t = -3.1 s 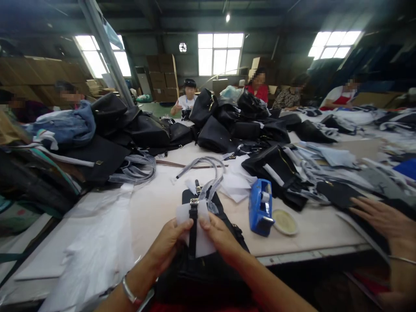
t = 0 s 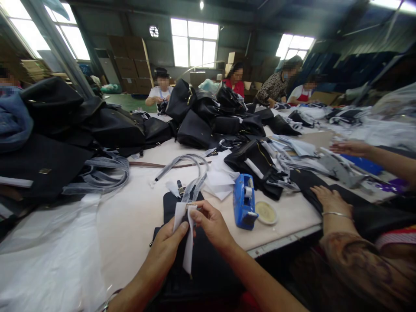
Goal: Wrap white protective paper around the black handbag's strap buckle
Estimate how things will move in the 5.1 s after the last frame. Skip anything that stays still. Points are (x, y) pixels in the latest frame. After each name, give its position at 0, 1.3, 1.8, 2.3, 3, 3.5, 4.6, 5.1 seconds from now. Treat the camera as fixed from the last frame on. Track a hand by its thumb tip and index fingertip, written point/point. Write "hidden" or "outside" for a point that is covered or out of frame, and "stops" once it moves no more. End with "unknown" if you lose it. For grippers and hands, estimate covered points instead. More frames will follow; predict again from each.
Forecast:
black handbag: (198, 256) (206, 249) (197, 229) (198, 233) (195, 236) (208, 246) (207, 243) (208, 241)
white protective paper: (185, 230) (189, 220) (191, 220) (194, 220) (201, 218) (200, 227) stops
piece of clear tape: hidden hidden hidden hidden hidden hidden (254, 206) (252, 215)
left hand: (189, 220)/(195, 221) (196, 215)/(200, 227) (198, 213)/(201, 226) (200, 216)/(200, 218) (200, 221)/(205, 223) (205, 220)/(201, 215) (208, 223)/(204, 227) (208, 222)/(205, 227)
right hand: (193, 212)/(190, 208) (194, 209)/(192, 205) (195, 207)/(194, 207) (200, 211)/(197, 209) (209, 212)/(202, 209) (209, 218)/(203, 212) (257, 205)/(256, 211) (254, 217)/(253, 222)

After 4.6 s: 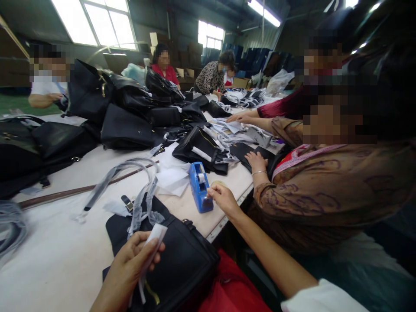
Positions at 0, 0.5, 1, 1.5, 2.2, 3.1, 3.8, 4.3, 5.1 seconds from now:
black handbag: (166, 256) (166, 253) (163, 267) (155, 278) (161, 271) (154, 282) (156, 277) (158, 272) (169, 264)
white protective paper: (151, 247) (152, 244) (150, 248) (146, 245) (143, 254) (130, 264) (125, 267) (129, 273) (146, 259)
piece of clear tape: (207, 191) (207, 200) (202, 203) (153, 234) hidden hidden hidden hidden hidden
left hand: (160, 234)/(161, 238) (160, 234)/(161, 238) (156, 235)/(157, 240) (156, 238)/(157, 240) (150, 238)/(154, 240) (125, 268)/(144, 252) (123, 268)/(142, 257) (137, 266)/(140, 259) (154, 273)/(155, 286)
right hand: (208, 189)/(209, 194) (209, 200)/(210, 205) (200, 207)/(200, 209) (161, 235)/(155, 239) (161, 237)/(155, 222) (136, 275)/(135, 250) (131, 282)/(134, 238) (140, 307)/(134, 248) (179, 218)/(176, 221)

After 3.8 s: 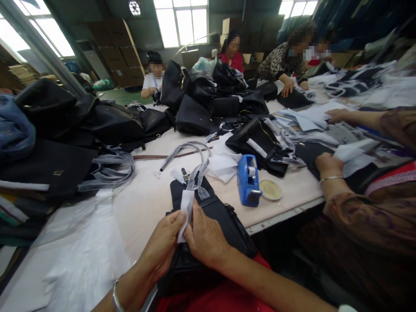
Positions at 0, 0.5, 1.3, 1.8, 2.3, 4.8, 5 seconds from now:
black handbag: (205, 232) (207, 230) (215, 229) (212, 225) (211, 223) hidden hidden
white protective paper: (186, 214) (191, 218) (211, 213) (207, 214) (205, 210) hidden hidden
piece of clear tape: hidden hidden hidden (257, 181) (257, 193) hidden hidden
left hand: (188, 213)/(197, 213) (195, 216)/(195, 214) (204, 228)/(202, 238) (203, 226)/(202, 233) (203, 225)/(202, 232) unknown
right hand: (187, 226)/(192, 199) (192, 244)/(192, 205) (229, 197)/(224, 199) (258, 184)/(258, 191) (259, 196)/(256, 200) (224, 187)/(223, 179) (226, 164)/(221, 159)

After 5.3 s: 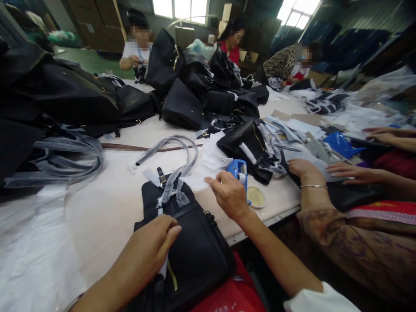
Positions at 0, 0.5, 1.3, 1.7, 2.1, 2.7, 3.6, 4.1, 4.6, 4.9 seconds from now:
black handbag: (185, 243) (184, 247) (200, 245) (201, 246) (202, 243) (196, 240) (197, 235) (193, 234) stops
white protective paper: (218, 173) (230, 197) (222, 222) (223, 225) (224, 220) (223, 219) (227, 217) (227, 216) stops
left hand: (181, 228)/(179, 228) (224, 229)/(222, 223) (223, 224)/(225, 216) (229, 224)/(232, 218) (220, 218)/(216, 213) (226, 207)/(227, 206) (232, 204)/(228, 201) (234, 203)/(233, 206) (234, 203)/(233, 203) (235, 207)/(234, 206)
right hand: (215, 183)/(207, 177) (245, 211)/(237, 193) (231, 227)/(219, 216) (232, 223)/(223, 220) (235, 217)/(224, 213) (231, 212)/(223, 208) (232, 211)/(234, 203) (234, 210)/(237, 202) (233, 210)/(236, 204) (234, 209)/(236, 206)

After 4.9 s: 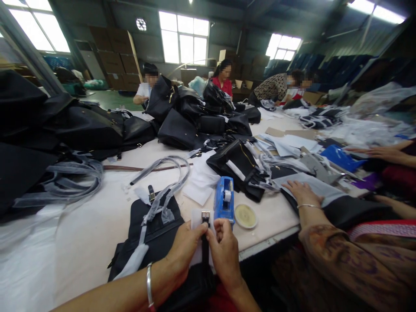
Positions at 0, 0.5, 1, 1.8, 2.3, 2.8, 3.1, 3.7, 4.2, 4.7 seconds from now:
black handbag: (161, 251) (160, 250) (157, 244) (160, 237) (159, 235) (161, 236) (161, 232) (164, 224) stops
white protective paper: (202, 232) (201, 237) (210, 235) (207, 237) (206, 234) (212, 236) (213, 227) (207, 244) stops
piece of clear tape: hidden hidden hidden hidden hidden hidden hidden hidden (229, 207) (230, 216)
left hand: (208, 225)/(211, 224) (208, 225)/(209, 232) (218, 231)/(219, 237) (215, 227)/(217, 230) (211, 224)/(208, 226) (214, 234)/(216, 231) (216, 242)/(220, 235) (215, 230)/(213, 238) (215, 231)/(211, 235) (214, 229)/(212, 233)
right hand: (210, 228)/(214, 225) (212, 227)/(208, 231) (213, 230)/(216, 225) (215, 222)/(217, 226) (212, 216)/(216, 224) (219, 217)/(216, 225) (217, 220)/(217, 225) (226, 220)/(224, 227) (230, 210)/(231, 218) (232, 223)/(232, 230)

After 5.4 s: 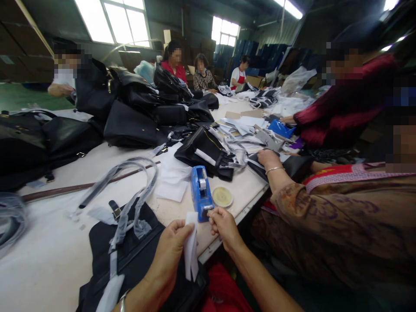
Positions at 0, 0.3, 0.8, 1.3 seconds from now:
black handbag: (133, 262) (134, 262) (132, 270) (131, 278)
piece of clear tape: (208, 208) (208, 209) (209, 209) (199, 223)
right hand: (210, 212)/(212, 218) (211, 212)/(212, 217) (212, 213)/(213, 219) (206, 226)/(202, 229)

